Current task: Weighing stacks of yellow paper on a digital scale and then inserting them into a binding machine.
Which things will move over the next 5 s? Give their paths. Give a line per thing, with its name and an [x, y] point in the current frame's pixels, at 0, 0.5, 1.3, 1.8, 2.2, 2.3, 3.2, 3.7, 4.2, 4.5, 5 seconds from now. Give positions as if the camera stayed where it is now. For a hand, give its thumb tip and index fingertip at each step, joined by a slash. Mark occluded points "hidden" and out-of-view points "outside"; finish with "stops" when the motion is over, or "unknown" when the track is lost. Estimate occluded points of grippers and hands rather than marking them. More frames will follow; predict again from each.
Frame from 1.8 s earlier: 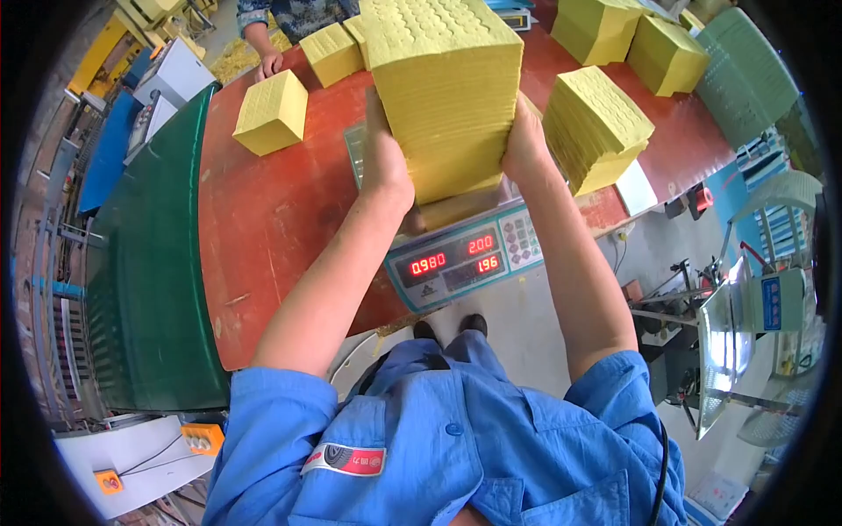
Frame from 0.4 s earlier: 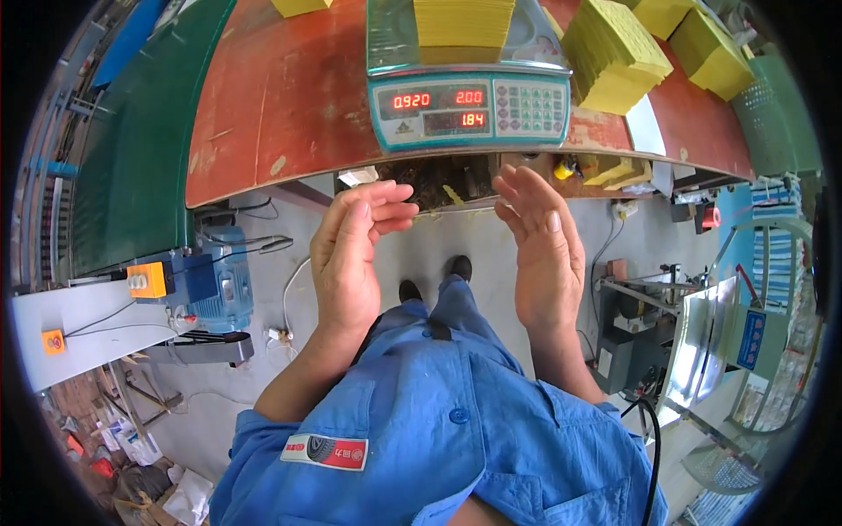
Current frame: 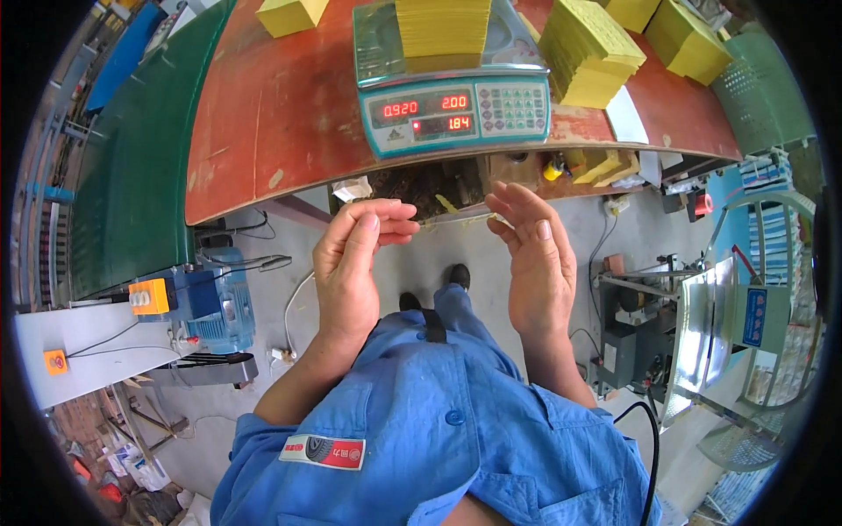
thin bunch of yellow sheets: hidden hidden outside outside outside outside [587, 55] [591, 33] [596, 29] [603, 27] [603, 27]
left hand: [366, 218]/[396, 208] [418, 104]/[446, 104] outside outside [432, 5]/outside [432, 30]/[437, 7] [560, 59]/[559, 70] [589, 39]/[589, 51] [600, 51]/[593, 66] [498, 86]/[503, 106] [354, 105]/[364, 130]
right hand: [544, 220]/[513, 190] [562, 136]/[520, 110] [525, 7]/[490, 3] [493, 25]/[470, 21] outside [505, 0]/outside [632, 85]/[630, 71] [631, 49]/[630, 35] [645, 57]/[645, 43] [607, 81]/[606, 66] [523, 96]/[521, 76]

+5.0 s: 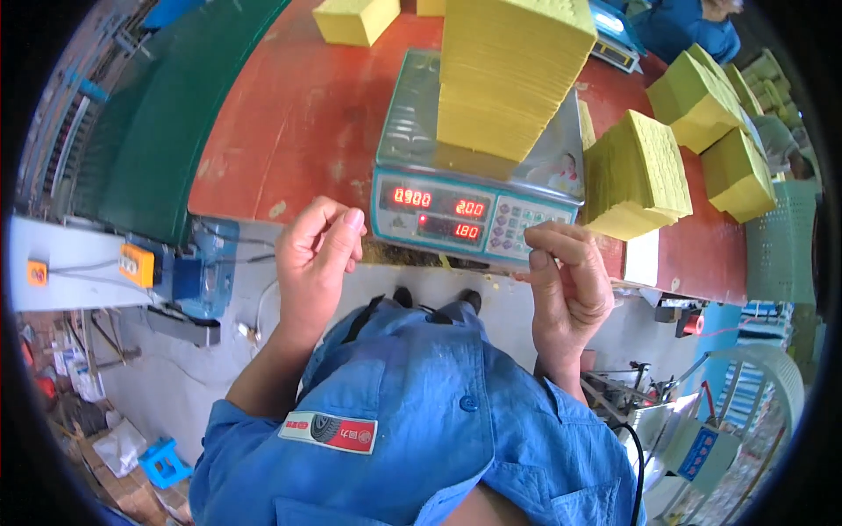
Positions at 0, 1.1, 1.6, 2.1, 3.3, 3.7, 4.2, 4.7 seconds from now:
tall yellow paper stack: [507, 72] [468, 56] [476, 90] [488, 99] [485, 122] [597, 240] [698, 354] [724, 270]
left hand: [354, 212]/[357, 239] outside [461, 12]/outside [503, 18]/outside [439, 65]/[475, 90] [584, 233]/[592, 206] [719, 356]/[716, 317] [737, 275]/[726, 257]
right hand: [530, 256]/[537, 239] [533, 56]/[508, 56] [538, 106]/[516, 103] [506, 205]/[509, 193] [515, 214]/[492, 192] [573, 301]/[562, 271] [650, 371]/[643, 345] [695, 305]/[684, 290]

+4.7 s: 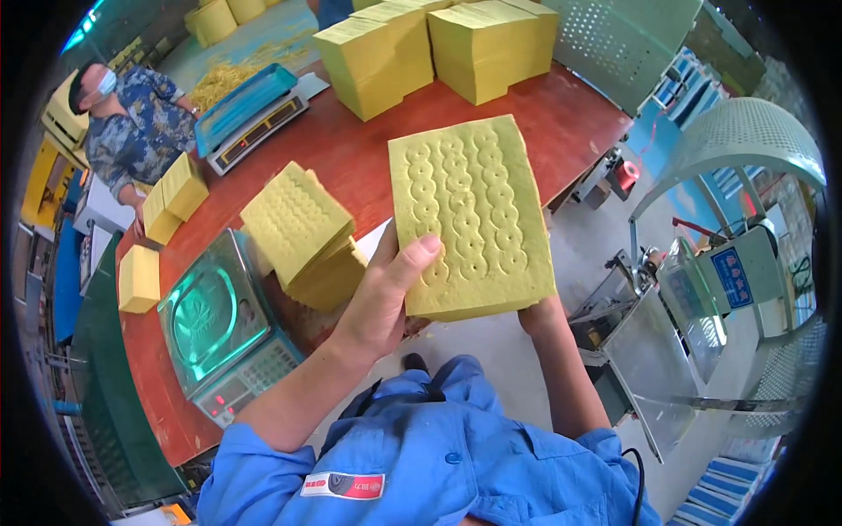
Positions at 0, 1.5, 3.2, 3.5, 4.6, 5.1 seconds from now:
tall yellow paper stack: [470, 220] [486, 96] [477, 105] stops
short yellow paper stack: [138, 279] [138, 279] [138, 279] [138, 279] [144, 278] [129, 296]
left hand: [439, 243]/[448, 210] [480, 102]/[456, 97] [216, 449]/[223, 441] [189, 450]/[196, 446] [145, 286]/[155, 286] [147, 312]/[132, 296]
right hand: [527, 250]/[507, 244] [546, 154]/[537, 155] [211, 417]/[211, 424] [186, 442]/[187, 449] [227, 429]/[217, 422] [227, 426]/[221, 421]

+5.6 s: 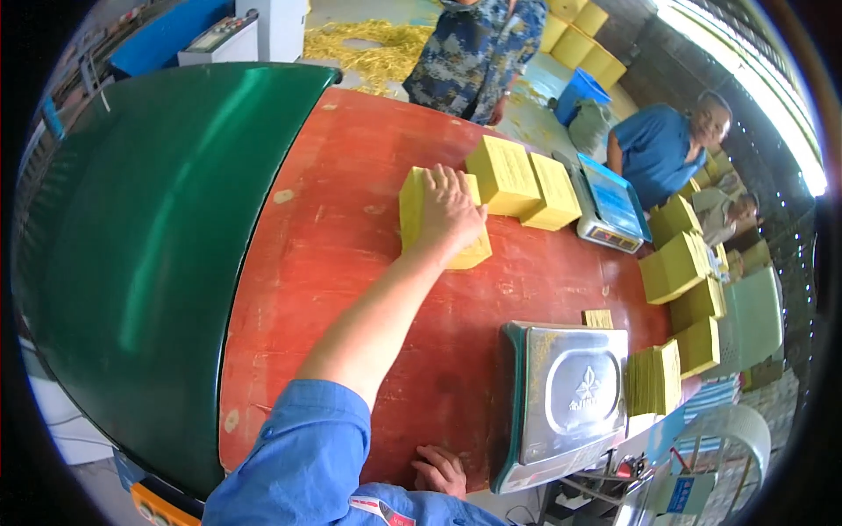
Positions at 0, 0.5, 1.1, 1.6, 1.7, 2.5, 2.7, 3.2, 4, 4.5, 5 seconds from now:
short yellow paper stack: [443, 218] [422, 300] [425, 481] [405, 470] [395, 478] [615, 382] [584, 384] [602, 386] [590, 395] stops
short yellow paper stack: [553, 192] [553, 192] [553, 192] [553, 192] [553, 192] [553, 192] [553, 192] [553, 192] [524, 195] [523, 231] [450, 292]
left hand: [481, 204]/[458, 170] [466, 300]/[451, 251] [464, 490]/[472, 454] [407, 504]/[385, 473] [367, 509]/[368, 473] [585, 396]/[591, 378] [557, 408]/[549, 385] [617, 436]/[626, 386] [596, 443]/[612, 404] [612, 453]/[621, 400] [448, 363]/[417, 319]
right hand: [420, 474]/[417, 466] [415, 470]/[414, 461] [436, 491]/[423, 485] [441, 495]/[417, 492] [453, 514]/[427, 501] [649, 410]/[654, 388] [603, 425]/[618, 402] [647, 403]/[640, 390] [521, 169]/[524, 160] [528, 210]/[531, 209] [452, 263]/[462, 259]

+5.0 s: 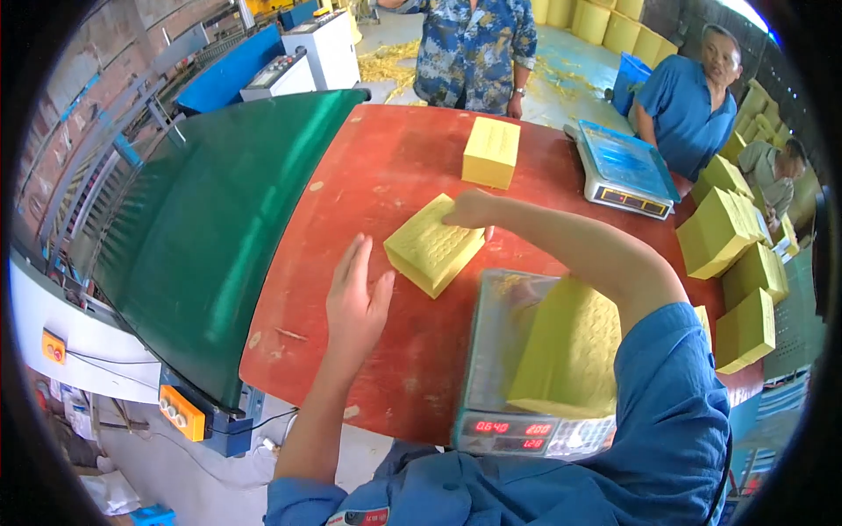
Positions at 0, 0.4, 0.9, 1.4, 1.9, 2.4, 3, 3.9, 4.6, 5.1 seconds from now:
short yellow paper stack: [566, 352] [566, 352] [566, 352] [573, 347] [579, 346] [583, 360] [581, 457] stops
short yellow paper stack: [435, 245] [374, 304] [362, 381] [400, 481] [400, 481] [400, 481] [363, 393] [390, 443] [649, 393] [636, 376]
left hand: [387, 277]/[363, 240] [370, 301]/[350, 270] [334, 363]/[317, 329] [538, 277]/[529, 281] [564, 252]/[555, 250] [566, 267]/[574, 250] [340, 330]/[319, 300] [351, 448]/[371, 425] [610, 324]/[595, 306] [599, 324]/[573, 329]
right hand: [443, 223]/[462, 224] [372, 282]/[383, 269] [366, 355]/[375, 330] [635, 357]/[639, 346] [621, 371]/[627, 357] [617, 379]/[626, 364] [441, 453]/[441, 440] [430, 451]/[424, 432] [659, 332]/[631, 321] [655, 332]/[629, 326]

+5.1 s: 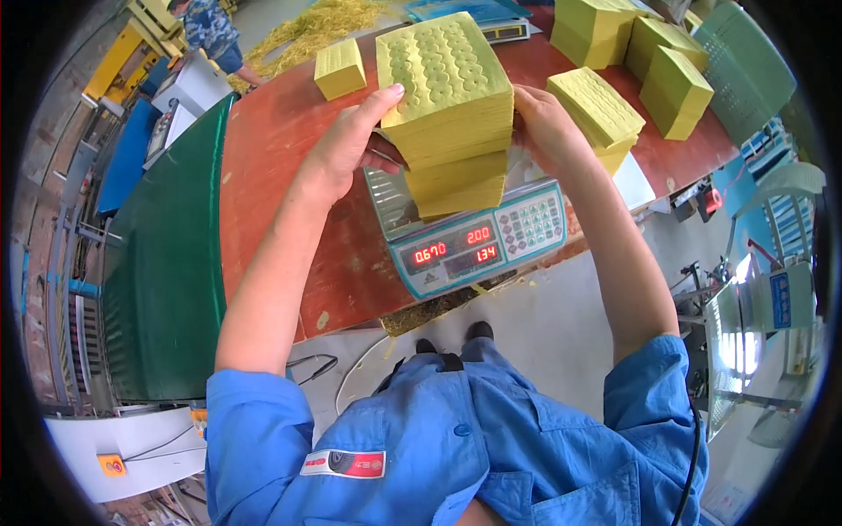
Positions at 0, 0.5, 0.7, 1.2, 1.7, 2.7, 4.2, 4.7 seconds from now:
short yellow paper stack: [443, 88] [445, 92] [454, 91] [467, 92] [459, 89] [434, 96] stops
left hand: [398, 85]/[415, 118] [396, 86]/[414, 121] [384, 83]/[410, 106] [404, 118]/[416, 99] [399, 121]/[404, 105] [448, 75]/[422, 38] [357, 360]/[349, 331] [454, 308]/[455, 292]
right hand: [501, 82]/[481, 97] [500, 94]/[481, 100] [509, 97]/[492, 104] [529, 107]/[511, 102] [516, 105]/[504, 94] [510, 86]/[487, 73] [528, 354]/[515, 354] [560, 313]/[547, 315]

